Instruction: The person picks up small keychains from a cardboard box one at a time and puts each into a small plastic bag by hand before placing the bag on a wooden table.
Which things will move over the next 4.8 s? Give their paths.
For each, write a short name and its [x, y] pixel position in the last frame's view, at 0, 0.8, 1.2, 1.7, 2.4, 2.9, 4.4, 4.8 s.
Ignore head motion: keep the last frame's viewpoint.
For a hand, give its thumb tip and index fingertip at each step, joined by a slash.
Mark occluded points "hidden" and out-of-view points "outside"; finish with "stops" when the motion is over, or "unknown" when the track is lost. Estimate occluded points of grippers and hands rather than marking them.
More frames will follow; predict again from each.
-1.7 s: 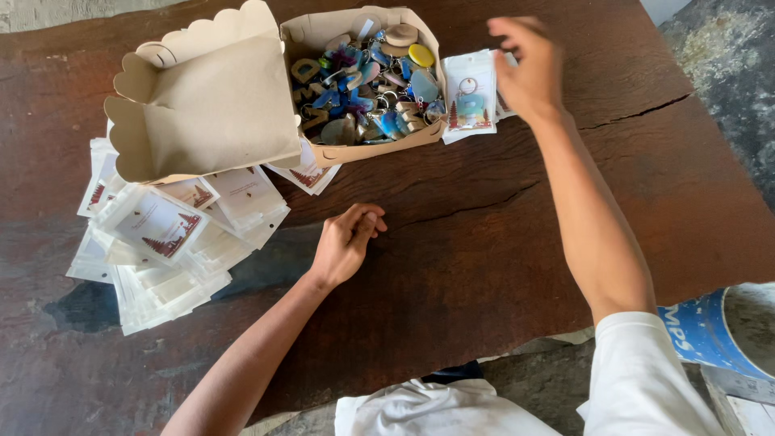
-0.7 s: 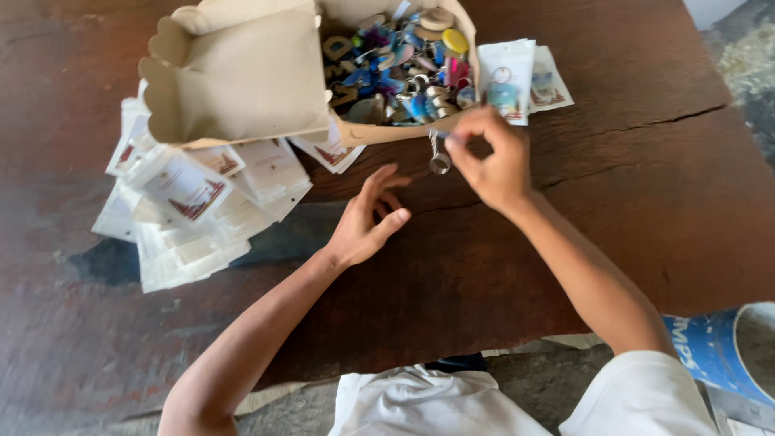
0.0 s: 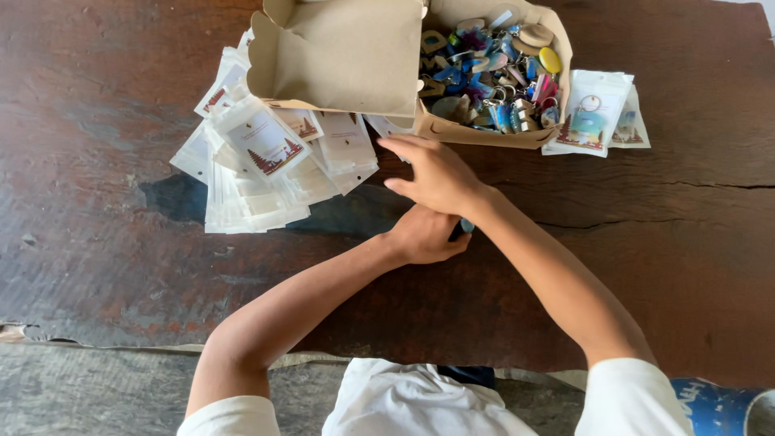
round light-blue keychain: [466, 225] [452, 213] [442, 204] [421, 163] hidden hidden hidden [492, 195]
small printed plastic bag: [390, 126] [418, 180] [466, 183] [460, 177] [435, 201] [431, 202] [430, 170] [447, 181]
left hand: [463, 235]/[462, 217] [456, 211]/[457, 213] [462, 165]/[454, 187] [432, 166]/[427, 143] [474, 227]/[472, 165] [473, 221]/[474, 170] [473, 193]/[441, 123] [481, 207]/[465, 139]
right hand: [393, 180]/[379, 142] [452, 178]/[439, 175] [510, 183]/[505, 157] [492, 183]/[489, 194] [464, 208]/[481, 218] [478, 194]/[477, 209] [409, 225]/[416, 199] [489, 195]/[491, 188]

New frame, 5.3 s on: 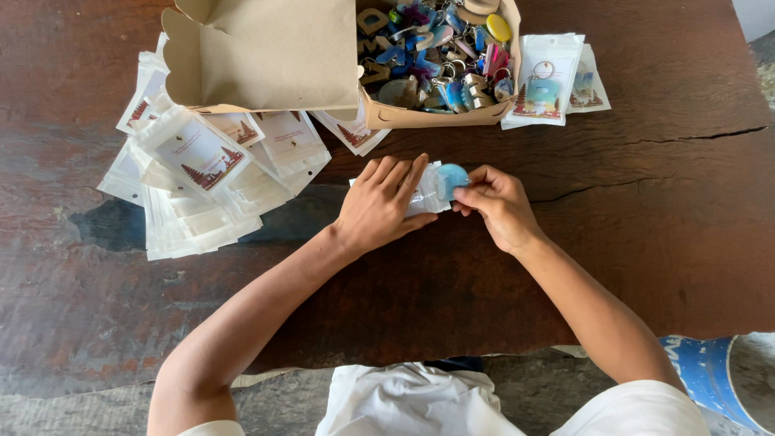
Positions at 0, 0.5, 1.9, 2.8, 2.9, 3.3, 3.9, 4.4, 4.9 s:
round light-blue keychain: [452, 180] [433, 203] [433, 200] [423, 182] [438, 210] [423, 243] [422, 224] [596, 107] [583, 95]
small printed plastic bag: [408, 190] [411, 201] [442, 203] [436, 176] [446, 196] [429, 231] [425, 212] [605, 87] [585, 83]
left hand: [436, 213]/[427, 156] [440, 227]/[437, 170] [420, 201]/[425, 184] [415, 170]/[416, 180] [416, 169]/[425, 193] [427, 200]/[422, 203] [412, 178]/[409, 191] [422, 182]/[431, 195] [428, 192]/[436, 202]
right hand: [455, 192]/[460, 186] [447, 207]/[454, 192] [437, 211]/[454, 214] [472, 179]/[468, 181] [476, 178]/[471, 181] [434, 203]/[444, 213] [442, 201]/[447, 204] [624, 88]/[640, 66] [602, 73]/[600, 70]

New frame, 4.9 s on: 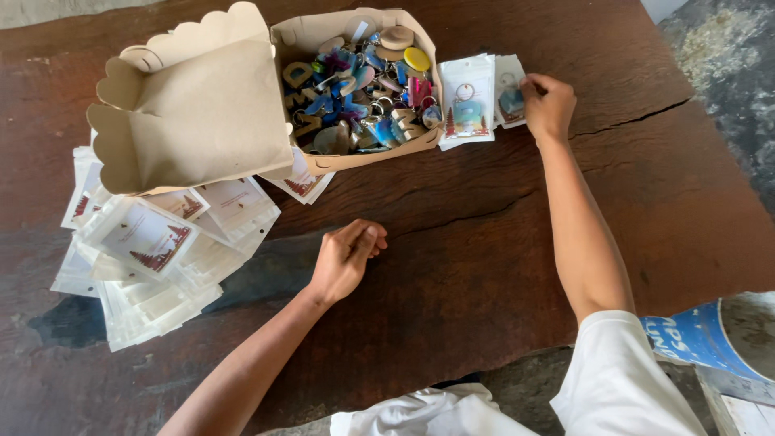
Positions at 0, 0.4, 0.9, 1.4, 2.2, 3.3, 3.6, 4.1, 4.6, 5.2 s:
pink letter keychain: [419, 92] [419, 92] [427, 91] [394, 130] hidden [407, 243] [412, 247] [411, 246] [408, 228] [405, 206]
small printed plastic bag: [239, 205] [239, 205] [239, 205] [239, 205] [229, 209] [347, 236] [348, 240] [350, 239] [360, 247] [345, 227]
left hand: [373, 230]/[385, 237] [388, 246]/[394, 242] [388, 247]/[395, 243] [386, 254]/[392, 247] [385, 256]/[380, 256] [383, 261]/[358, 203] [385, 264]/[363, 210] [385, 263]/[361, 210] [394, 270]/[378, 225] [374, 246]/[353, 198]
right hand: [523, 81]/[521, 77] [463, 69]/[455, 33] [428, 102]/[423, 90] [400, 124]/[383, 118] [275, 215]/[257, 221] [386, 222]/[377, 219] [378, 236]/[389, 248] [376, 229]/[390, 243] [374, 246]/[387, 250] [397, 226]/[389, 198]

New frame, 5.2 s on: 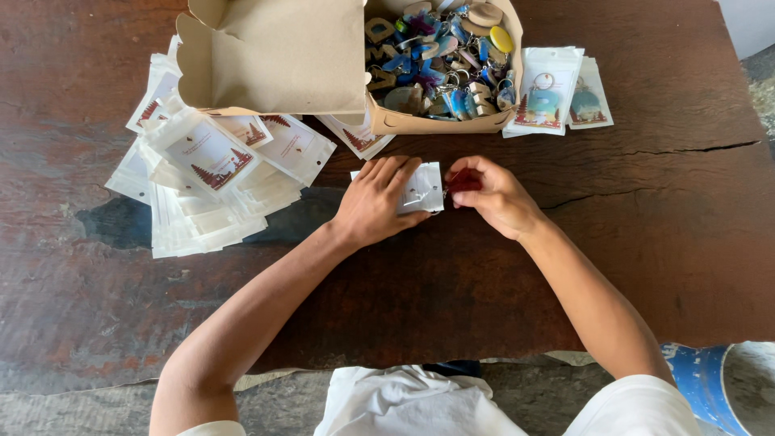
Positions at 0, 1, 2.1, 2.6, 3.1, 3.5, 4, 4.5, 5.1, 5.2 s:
pink letter keychain: [464, 182] [471, 176] [447, 196] [434, 200] [419, 203] [418, 208] [431, 194] [434, 188] [426, 168] [429, 171]
small printed plastic bag: [402, 188] [403, 189] [403, 192] [405, 197] [406, 200] [426, 208] [438, 192] [437, 186] [430, 167] [432, 171]
left hand: [424, 213]/[420, 160] [428, 214]/[423, 160] [429, 216]/[425, 163] [432, 220]/[430, 172] [437, 226]/[433, 177] [449, 236]/[432, 165] [422, 212]/[414, 168] [421, 199]/[413, 172] [415, 180]/[404, 166] [415, 184]/[405, 168]
right hand: [453, 199]/[449, 170] [465, 198]/[462, 150] [453, 194]/[452, 175] [451, 189]/[449, 182] [439, 202]/[447, 193] [431, 210]/[437, 202] [433, 202]/[448, 192] [451, 196]/[451, 187] [487, 175]/[482, 163] [479, 172]/[480, 166]

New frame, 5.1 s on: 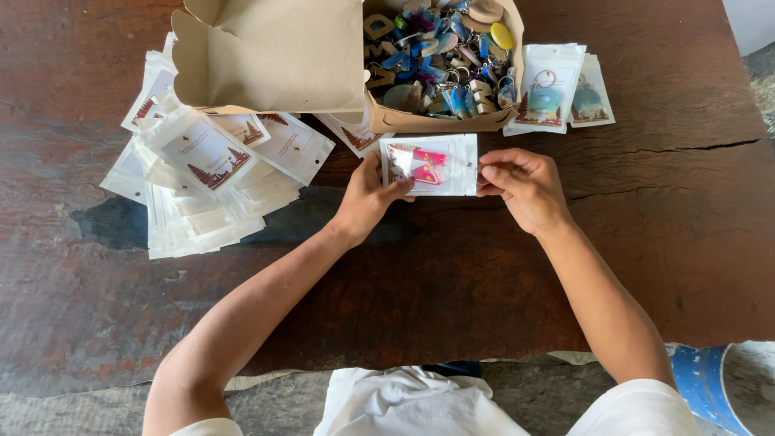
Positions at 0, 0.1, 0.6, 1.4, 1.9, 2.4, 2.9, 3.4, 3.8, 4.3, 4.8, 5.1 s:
pink letter keychain: [426, 166] [429, 169] [434, 171] [434, 191] [439, 211] [428, 233] [430, 228] [430, 227] [493, 164] [598, 101] [590, 103] [585, 105]
small printed plastic bag: [430, 165] [431, 169] [435, 172] [443, 192] [443, 200] [430, 224] [429, 218] [429, 218] [484, 151] [594, 94] [588, 98] [588, 98]
left hand: [415, 178]/[403, 164] [415, 182]/[404, 166] [415, 186]/[408, 166] [423, 202]/[419, 180] [428, 193]/[428, 189] [423, 190]/[407, 205] [421, 189]/[410, 198] [415, 186]/[406, 206] [415, 173]/[425, 178] [435, 208]/[439, 205] stops
right hand: [488, 172]/[483, 161] [479, 170]/[480, 163] [483, 173]/[477, 166] [450, 192]/[454, 194] [464, 180]/[463, 184] [440, 197]/[454, 207] [449, 192]/[450, 203] [442, 185]/[440, 193] [501, 151]/[495, 146] [614, 94]/[627, 75] [522, 70]/[533, 32] [482, 72]/[481, 58]

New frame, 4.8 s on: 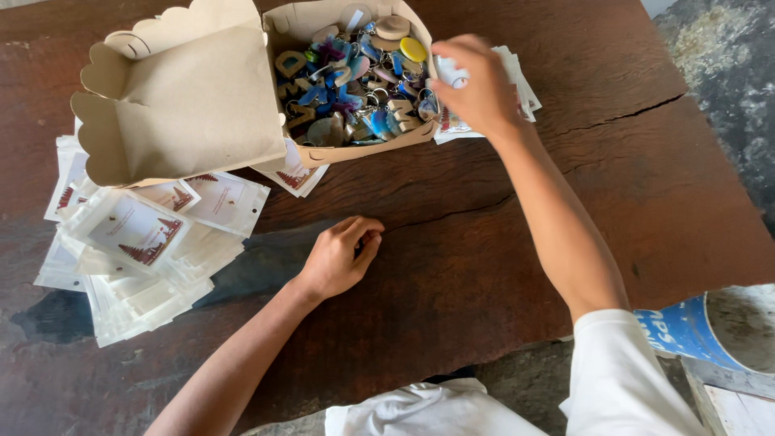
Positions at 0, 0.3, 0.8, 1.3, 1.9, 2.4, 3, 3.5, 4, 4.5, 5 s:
dark-blue resin keychain: hidden [401, 81] [430, 73] [263, 214] [321, 205] [395, 223] [395, 213] [395, 220] [396, 221] [390, 212] [385, 204]
small printed plastic bag: [225, 200] [225, 200] [225, 200] [225, 200] [274, 211] [347, 231] [347, 223] [344, 229] [343, 233] [337, 231] [331, 222]
left hand: [376, 238]/[381, 231] [376, 241]/[381, 232] [377, 242]/[381, 235] [381, 253]/[376, 243] [384, 273]/[385, 266] [378, 263]/[355, 200] [373, 248]/[354, 197] [377, 253]/[357, 202] [378, 253]/[356, 203] [374, 248]/[351, 206] [367, 236]/[344, 192]
right hand: [432, 85]/[432, 49] [399, 91]/[395, 78] [435, 63]/[428, 61] [241, 256]/[243, 199] [301, 249]/[299, 192] [379, 261]/[369, 199] [374, 220]/[375, 223] [366, 225]/[386, 232] [363, 227]/[388, 235] [371, 210]/[380, 225] [383, 211]/[384, 190]

